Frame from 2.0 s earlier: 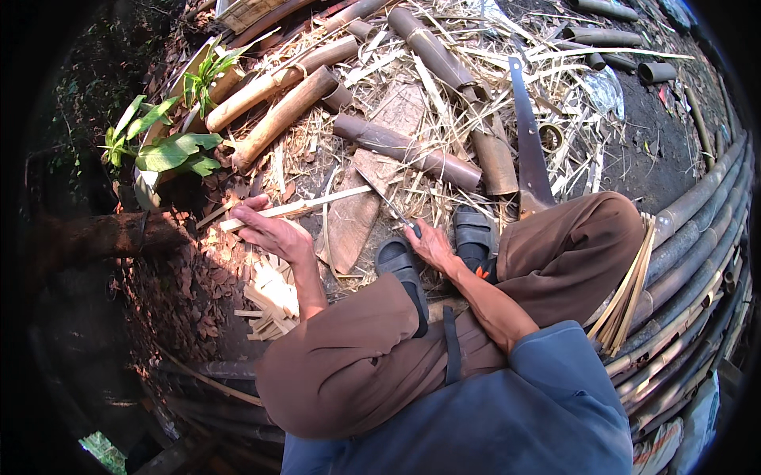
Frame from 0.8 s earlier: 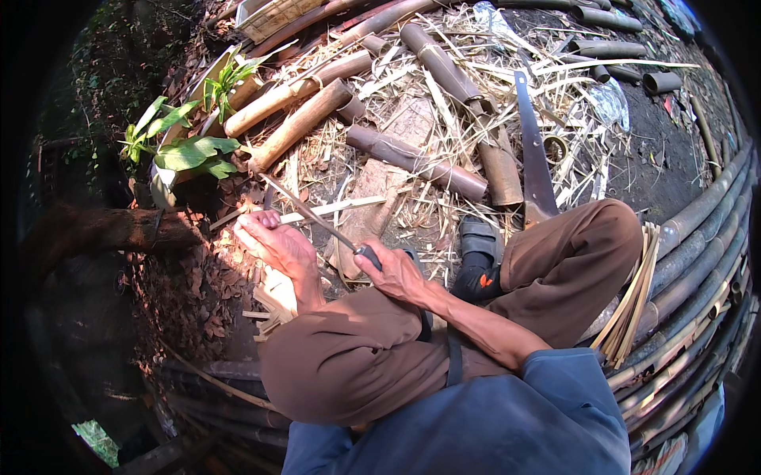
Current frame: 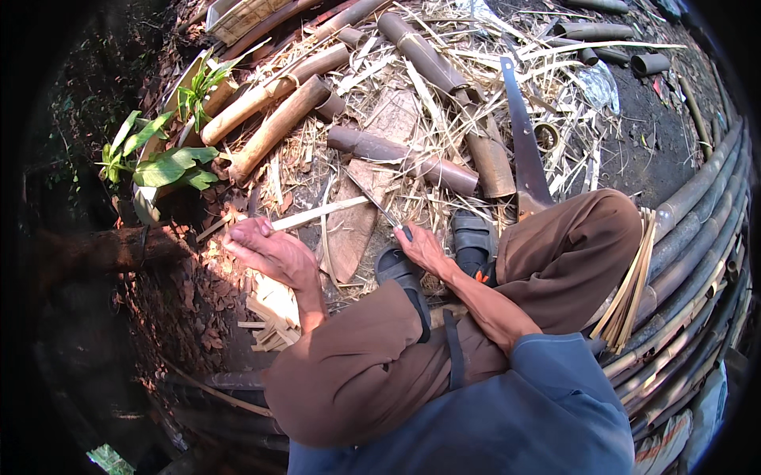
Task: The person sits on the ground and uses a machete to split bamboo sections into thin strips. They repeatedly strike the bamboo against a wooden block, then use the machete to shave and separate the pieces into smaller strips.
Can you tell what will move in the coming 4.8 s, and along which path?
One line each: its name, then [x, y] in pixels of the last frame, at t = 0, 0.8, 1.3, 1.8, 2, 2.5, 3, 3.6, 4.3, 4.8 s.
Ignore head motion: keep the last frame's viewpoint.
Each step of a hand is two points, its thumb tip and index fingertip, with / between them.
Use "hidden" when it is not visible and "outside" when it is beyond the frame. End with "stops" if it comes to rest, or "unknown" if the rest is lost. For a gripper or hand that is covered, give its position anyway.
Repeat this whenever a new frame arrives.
machete with black handle: [380, 207] [301, 235] [365, 214] [381, 204] [356, 213] [383, 198] [345, 206] [381, 204] [382, 193] [354, 161]
thin bamboo strip: [302, 217] [301, 218] [297, 218] [294, 212] [293, 215] [302, 212] [292, 205] [283, 214] [270, 194] [284, 196]
left hand: [230, 235]/[250, 233] [215, 251]/[245, 253] [211, 242]/[237, 243] [216, 236]/[230, 219] [219, 225]/[240, 227] [217, 229]/[248, 233] [210, 231]/[238, 231] [206, 236]/[231, 236] [289, 192]/[282, 185] [246, 194]/[268, 164]
right hand: [389, 231]/[398, 236] [350, 251]/[364, 250] [379, 234]/[390, 237] [396, 231]/[405, 234] [371, 234]/[380, 238] [386, 225]/[396, 233] [360, 235]/[369, 237] [400, 228]/[410, 231] [400, 221]/[409, 229] [386, 233]/[376, 179]

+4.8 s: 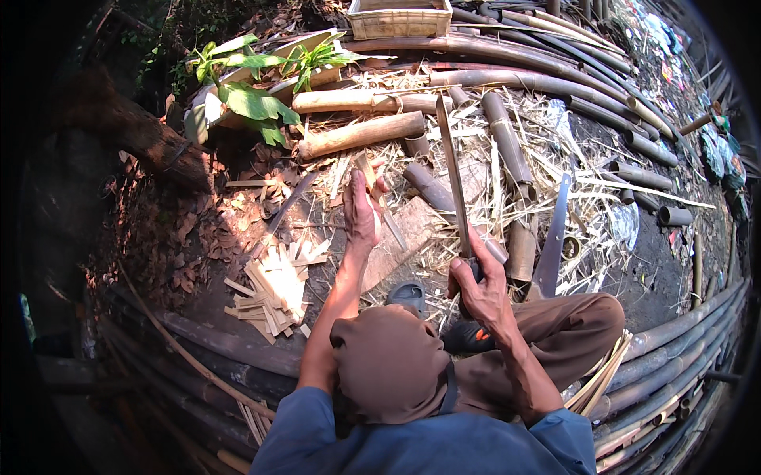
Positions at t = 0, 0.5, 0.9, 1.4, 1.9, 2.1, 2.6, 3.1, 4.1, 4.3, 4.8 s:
machete with black handle: [459, 202] [450, 205] [445, 211] [441, 211] [432, 189] [428, 186] [439, 155] [423, 194] [448, 168] [447, 170] [438, 189]
thin bamboo strip: [377, 196] [420, 222] [433, 222] [433, 223] [431, 218] [429, 219] [422, 195] [423, 215] [451, 174] [457, 170] [457, 171]
left hand: [350, 174]/[376, 163] [412, 211]/[428, 227] [425, 219]/[437, 228] [423, 218]/[438, 229] [422, 212]/[436, 222] [421, 212]/[432, 222] [354, 232]/[358, 220] [358, 231]/[360, 223] [467, 153]/[466, 144] stops
right hand: [457, 264]/[465, 222] [470, 235]/[458, 254] [466, 239]/[438, 251] [461, 244]/[437, 238] [450, 247]/[447, 216] [450, 246]/[447, 214] [457, 222]/[451, 192] [442, 232]/[440, 214] [454, 202]/[450, 195] [455, 203]/[454, 196] [440, 218]/[438, 217]

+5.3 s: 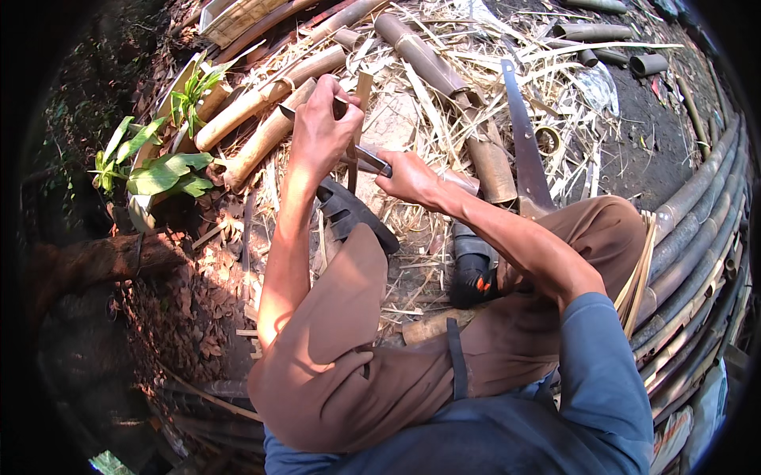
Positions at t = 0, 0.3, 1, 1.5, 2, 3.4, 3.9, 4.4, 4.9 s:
machete with black handle: [356, 150] [359, 155] [319, 202] [338, 204] [363, 236] [386, 235] stops
thin bamboo strip: [357, 131] [360, 130] [286, 165] [306, 172] [280, 190] [285, 237] [294, 256] [323, 263] [259, 230]
left hand: [353, 104]/[340, 103] [355, 104]/[342, 103] [299, 143]/[291, 144] [310, 146]/[304, 150] [258, 167]/[256, 175] [212, 237]/[234, 213] [193, 239]/[219, 222] [239, 226]/[270, 221] [282, 249]/[294, 230]
right hand: [383, 178]/[377, 165] [383, 187]/[385, 184] [351, 234]/[350, 216] [376, 232]/[375, 219] [411, 254]/[406, 239] [375, 259]/[357, 237] [379, 276]/[395, 282] [380, 272]/[405, 289] [361, 253]/[374, 255]

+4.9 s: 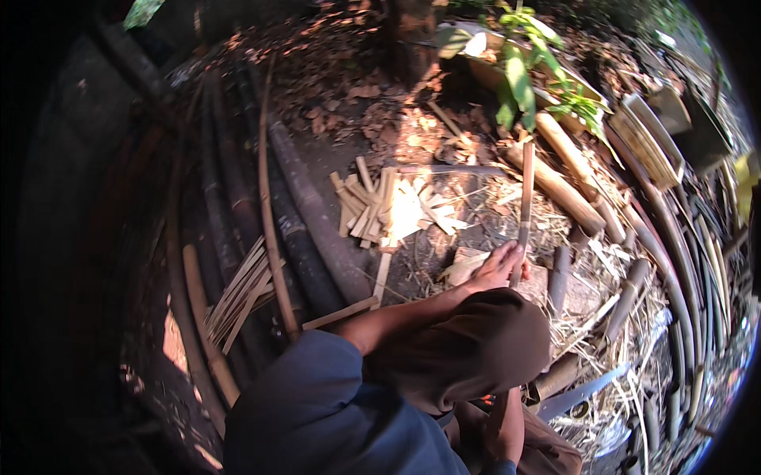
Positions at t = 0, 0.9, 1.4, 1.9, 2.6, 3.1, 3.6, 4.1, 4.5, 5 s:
machete with black handle: [493, 305] [493, 305] [493, 305] [492, 312] [480, 318] [508, 324] [579, 355] [606, 321] [613, 299] [600, 287]
thin bamboo strip: [526, 214] [213, 279] [226, 289] hidden hidden hidden hidden hidden hidden hidden
brown half-round bamboo section: [559, 283] [559, 283] [559, 283] [559, 283] [556, 314] [555, 303] [571, 246] [567, 256] [570, 272] [572, 287]
left hand: [516, 239]/[523, 243] [223, 289]/[217, 289] [229, 275]/[228, 281] [230, 261]/[231, 264] [539, 289]/[566, 278] [542, 280]/[552, 272] [570, 244]/[564, 225] [563, 257]/[556, 249] [563, 274]/[566, 263] [563, 291]/[570, 284]
right hand: [506, 300]/[499, 308] [504, 350]/[513, 351] [503, 358]/[517, 356] [499, 348]/[517, 345] [470, 353]/[484, 354] [495, 353]/[504, 348] [552, 368]/[543, 369] [557, 357]/[577, 345] [584, 347]/[587, 334] [580, 334]/[575, 321]

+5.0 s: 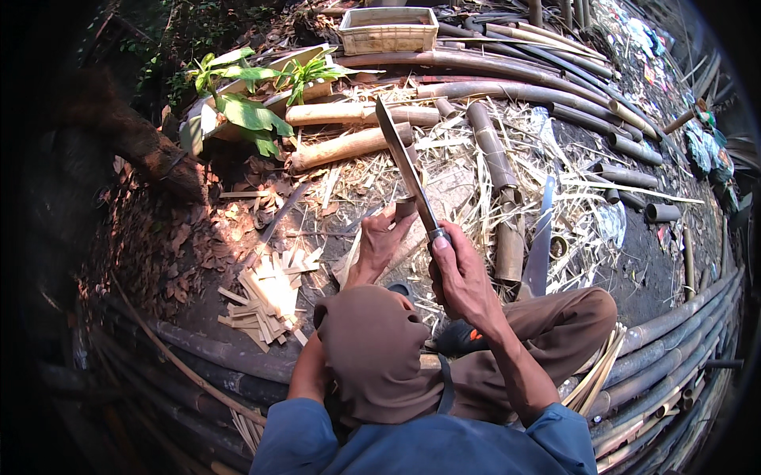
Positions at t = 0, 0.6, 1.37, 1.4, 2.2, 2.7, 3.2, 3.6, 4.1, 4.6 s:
machete with black handle: [415, 190] [412, 183] [415, 174] [405, 184] [409, 216] [469, 229] [354, 235] [381, 241] [416, 252] [389, 241]
brown half-round bamboo section: [407, 211] [408, 201] [401, 189] [395, 196] [406, 183] [448, 152] stops
narrow brown-backed bamboo slat: hidden hidden hidden hidden hidden [370, 194] [365, 225] [369, 227] [374, 225] [378, 215]
left hand: [412, 218]/[412, 206] [414, 211]/[413, 200] [407, 66]/[386, 71] [400, 79]/[383, 82] [396, 160]/[397, 158] [341, 147]/[351, 161] [295, 209]/[327, 211] [297, 212]/[328, 218] [295, 211]/[327, 216] [310, 197]/[331, 201]
right hand: [440, 241]/[432, 233] [431, 240]/[437, 219] [439, 225]/[439, 204] [439, 227]/[439, 209] [417, 241]/[423, 235] [462, 244]/[466, 254] [387, 266]/[392, 271] [399, 262]/[403, 271] [423, 271]/[425, 279] [405, 262]/[408, 273]

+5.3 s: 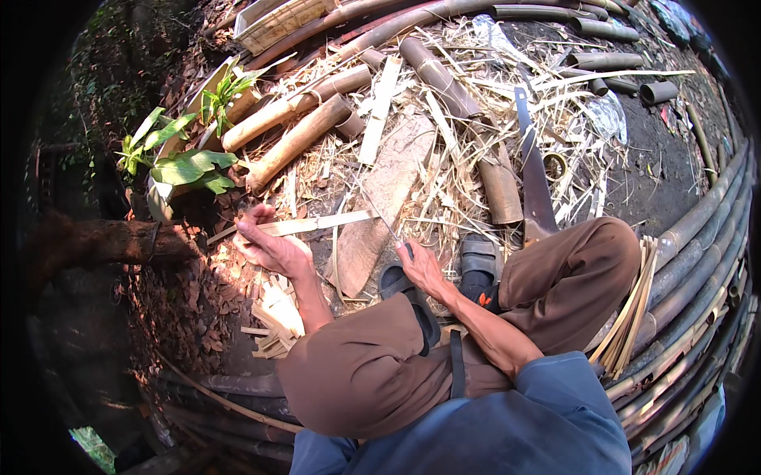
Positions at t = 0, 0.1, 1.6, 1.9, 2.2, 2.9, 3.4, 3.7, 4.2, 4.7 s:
machete with black handle: [386, 223] [353, 236] [405, 216] [407, 219] [372, 232] [366, 223] [318, 219] [323, 226] [364, 222] [346, 236]
narrow brown-backed bamboo slat: [312, 223] [315, 226] [297, 205] [317, 212] [312, 224] [319, 225] [321, 214] stops
left hand: [236, 227]/[255, 221] [237, 232]/[262, 224] [305, 204]/[313, 194] [294, 198]/[298, 193] [229, 228]/[254, 222] [242, 234]/[267, 230] [240, 222]/[259, 218] [242, 226]/[261, 228] [238, 227]/[258, 222] [244, 220]/[259, 213]
right hand: [398, 246]/[405, 253] [373, 254]/[382, 259] [409, 245]/[414, 255] [414, 248]/[422, 247] [382, 252]/[389, 251] [393, 249]/[401, 253] [354, 255]/[364, 255] [355, 259]/[366, 258] [387, 251]/[399, 254] [364, 258]/[373, 262]

